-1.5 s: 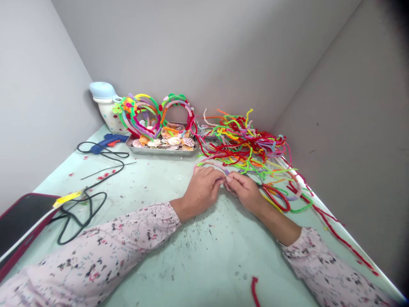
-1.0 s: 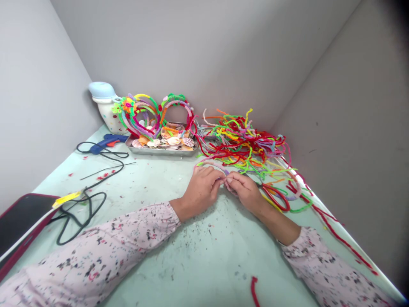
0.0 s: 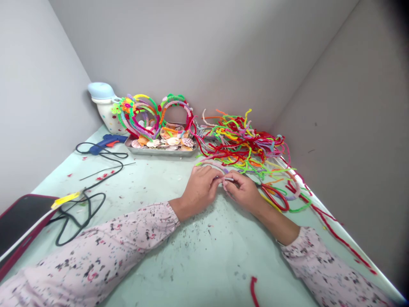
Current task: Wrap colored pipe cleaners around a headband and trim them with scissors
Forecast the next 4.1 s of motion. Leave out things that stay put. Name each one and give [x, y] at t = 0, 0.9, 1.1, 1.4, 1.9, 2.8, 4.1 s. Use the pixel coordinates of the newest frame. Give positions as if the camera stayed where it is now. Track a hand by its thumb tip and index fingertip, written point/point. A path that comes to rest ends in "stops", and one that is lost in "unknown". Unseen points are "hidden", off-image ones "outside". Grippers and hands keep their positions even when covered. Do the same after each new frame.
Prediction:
pale pink pipe cleaner: [225, 186] [231, 194] [232, 196] [232, 195] [237, 194] [243, 180] [243, 170]
right hand: [224, 182]/[222, 185] [224, 180]/[221, 179] [224, 179]/[221, 178] [224, 179]/[222, 174] [224, 178]/[222, 177] [224, 178]/[222, 180] [226, 177]/[225, 180]

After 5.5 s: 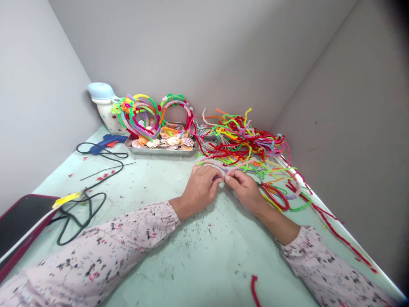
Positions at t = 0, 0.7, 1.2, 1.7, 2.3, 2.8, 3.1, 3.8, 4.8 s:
pale pink pipe cleaner: [242, 167] [241, 166] [239, 164] [237, 164] [239, 164] [239, 162] [239, 162] [229, 157] [231, 158]

